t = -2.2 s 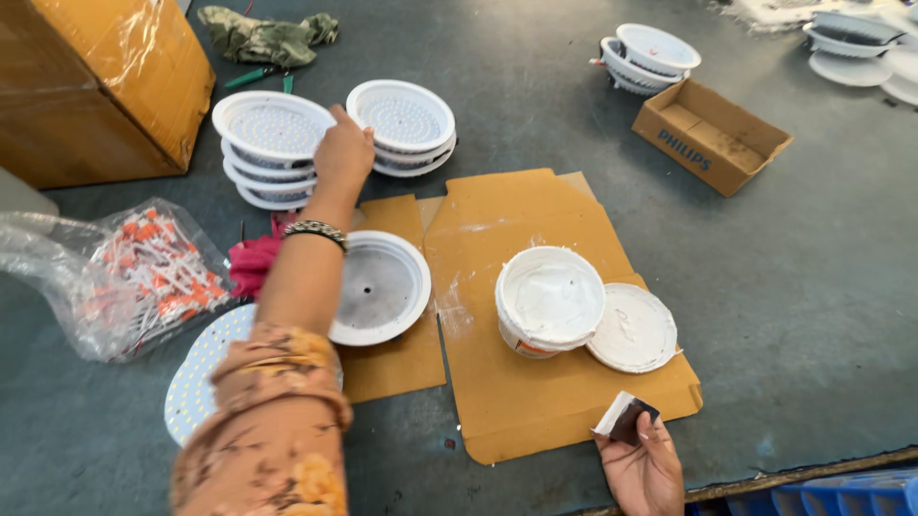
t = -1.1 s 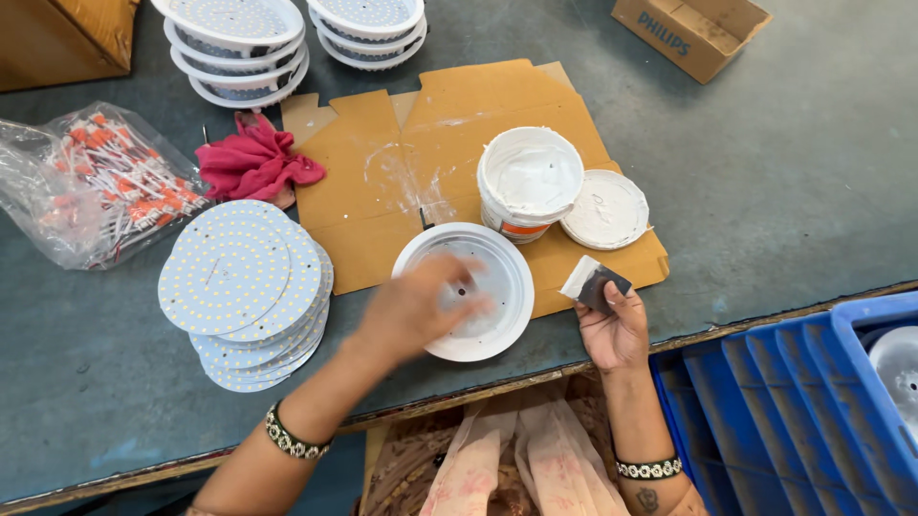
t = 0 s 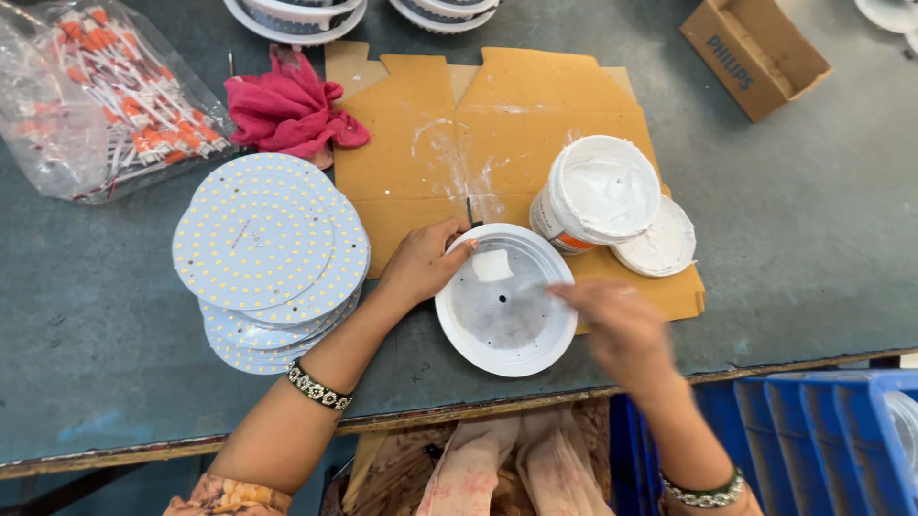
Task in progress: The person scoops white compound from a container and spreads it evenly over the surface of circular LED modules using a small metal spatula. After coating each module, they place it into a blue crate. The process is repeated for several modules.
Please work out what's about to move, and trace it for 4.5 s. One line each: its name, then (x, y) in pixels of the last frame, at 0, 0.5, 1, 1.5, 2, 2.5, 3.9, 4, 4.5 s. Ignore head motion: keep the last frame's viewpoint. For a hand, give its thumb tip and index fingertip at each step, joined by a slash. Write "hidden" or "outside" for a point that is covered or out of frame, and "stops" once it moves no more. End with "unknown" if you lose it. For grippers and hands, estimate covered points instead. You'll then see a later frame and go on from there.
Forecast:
small metal spatula: (542, 297) (630, 199) (639, 185) (641, 192) (530, 278) (520, 314) (514, 280) (516, 290) (516, 269)
right hand: (587, 301)/(563, 283) (626, 197)/(624, 184) (641, 180)/(636, 170) (649, 187)/(646, 174) (556, 302)/(538, 275) (538, 344)/(518, 322) (542, 289)/(521, 273) (552, 306)/(525, 290) (557, 286)/(527, 269)

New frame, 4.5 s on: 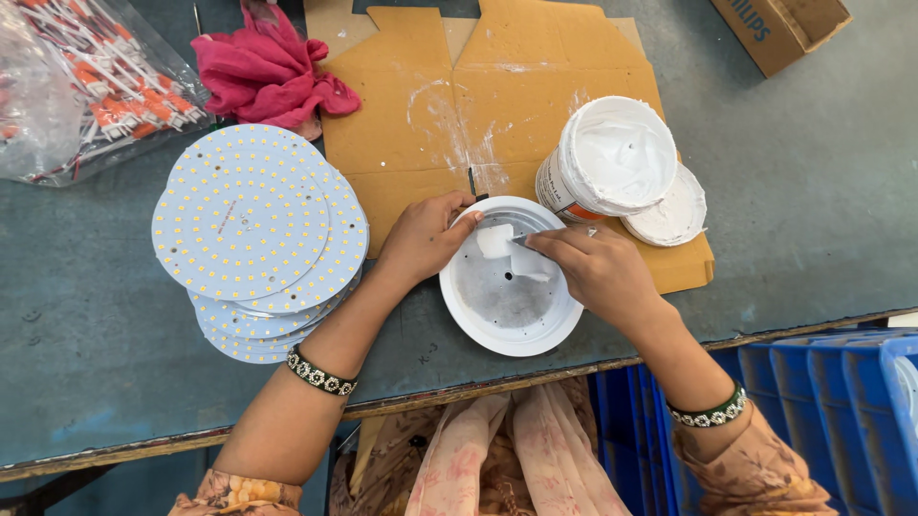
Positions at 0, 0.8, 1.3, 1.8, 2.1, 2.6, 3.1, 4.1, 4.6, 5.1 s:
small metal spatula: (522, 241) (535, 297) (534, 247) (536, 264) (501, 222) (515, 247) (501, 271) (496, 296) (490, 295) (550, 308)
right hand: (565, 257)/(533, 241) (564, 313)/(540, 291) (559, 264)/(540, 245) (561, 277)/(540, 261) (525, 241)/(508, 225) (530, 257)/(513, 244) (527, 282)/(499, 269) (535, 308)/(500, 295) (531, 313)/(496, 303) (596, 335)/(562, 322)

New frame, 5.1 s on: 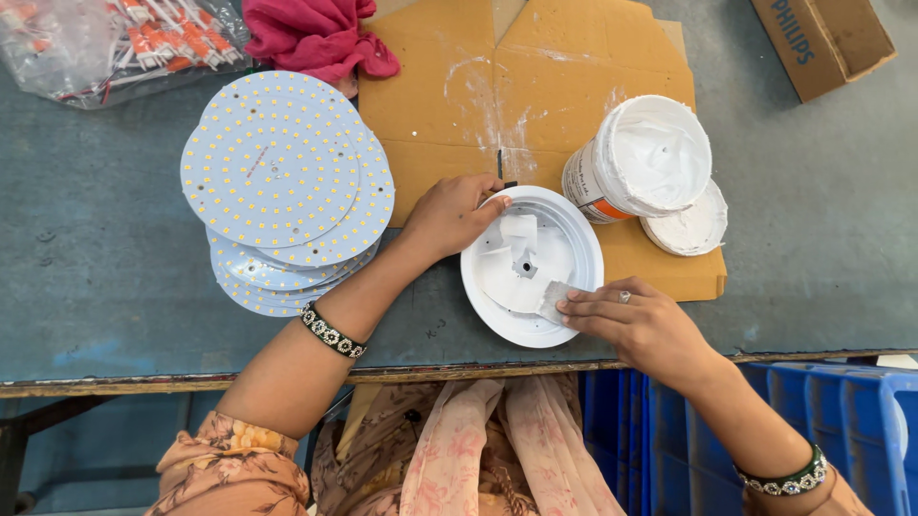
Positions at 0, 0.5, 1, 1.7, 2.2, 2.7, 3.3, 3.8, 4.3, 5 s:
small metal spatula: (558, 302) (535, 226) (514, 293) (636, 139) (691, 138) (664, 179) (710, 198) (573, 228) (540, 224) (533, 258)
right hand: (600, 335)/(569, 318) (556, 250)/(536, 232) (559, 294)/(531, 273) (657, 142)/(642, 133) (691, 146)/(687, 126) (665, 184)/(656, 173) (720, 194)/(715, 180) (603, 240)/(596, 217) (556, 234)/(545, 218) (561, 270)/(537, 255)

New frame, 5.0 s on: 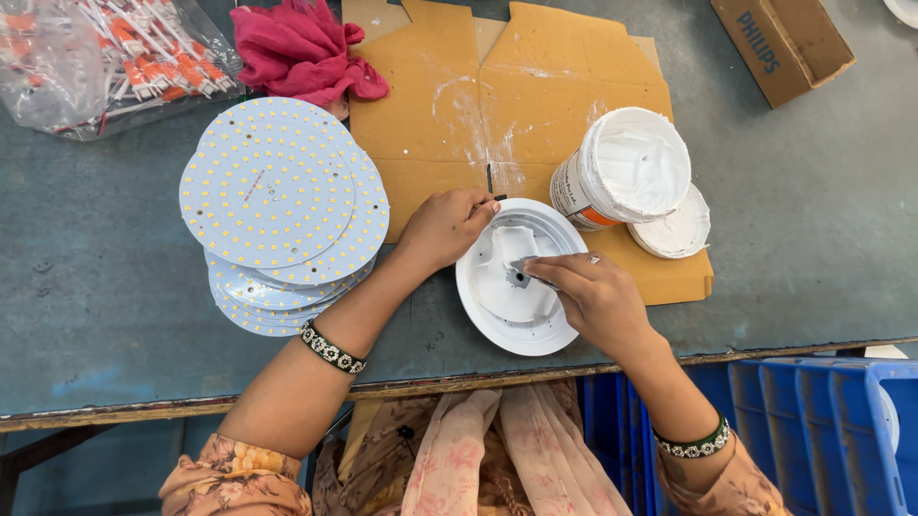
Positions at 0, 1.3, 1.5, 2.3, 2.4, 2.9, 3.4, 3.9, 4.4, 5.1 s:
small metal spatula: (525, 268) (524, 246) (511, 238) (501, 248) (507, 262) (547, 221) (531, 218) (501, 240) (509, 261) (509, 296)
right hand: (553, 278)/(529, 264) (549, 264)/(529, 244) (533, 263)/(514, 241) (527, 264)/(507, 249) (533, 269)/(514, 253) (548, 226)/(552, 216) (530, 225)/(540, 223) (517, 257)/(505, 240) (530, 283)/(509, 261) (553, 319)/(512, 310)

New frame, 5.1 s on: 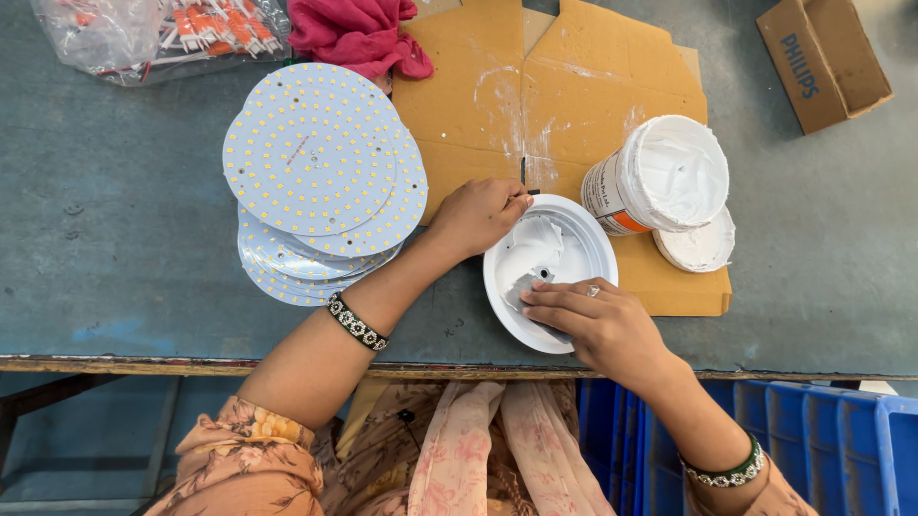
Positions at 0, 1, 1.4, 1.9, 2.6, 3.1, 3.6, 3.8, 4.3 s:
small metal spatula: (528, 292) (573, 265) (570, 259) (557, 316) (561, 319) (523, 259) (544, 322) (540, 308) (590, 302)
left hand: (529, 199)/(521, 205) (520, 200)/(510, 208) (521, 200)/(509, 211) (522, 201)/(512, 211) (521, 203)/(508, 214) (524, 201)/(514, 209) (521, 200)/(513, 206) (519, 197)/(511, 205) (513, 207)/(496, 192)
right hand: (569, 320)/(530, 307) (607, 285)/(579, 266) (597, 280)/(575, 265) (586, 336)/(563, 312) (597, 331)/(565, 315) (557, 275)/(528, 260) (582, 335)/(550, 318) (575, 325)/(545, 307) (604, 319)/(594, 295)

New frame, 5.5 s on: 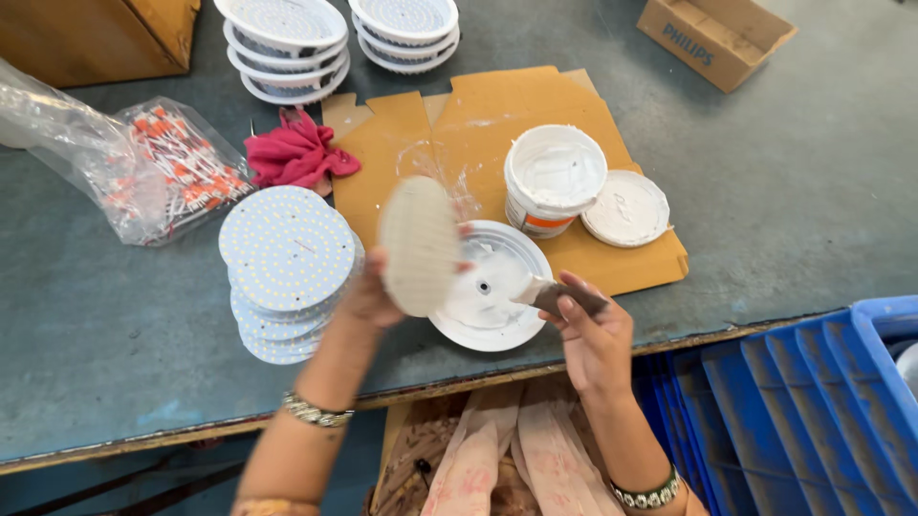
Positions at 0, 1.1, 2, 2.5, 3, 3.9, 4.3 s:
small metal spatula: (556, 297) (514, 316) (532, 238) (510, 272) (576, 290) (557, 324) (598, 307)
circular LED board: (420, 247) (467, 253) (498, 283) (492, 277) (482, 267) (456, 250) (487, 279)
left hand: (375, 254)/(433, 195) (438, 277)/(458, 186) (471, 333)/(500, 206) (463, 319)/(491, 201) (436, 293)/(486, 188) (383, 233)/(466, 183) (453, 319)/(505, 204)
right hand: (566, 300)/(563, 280) (516, 321)/(509, 305) (540, 250)/(536, 229) (512, 278)/(503, 257) (562, 284)/(559, 261) (579, 336)/(557, 316) (580, 302)/(579, 281)

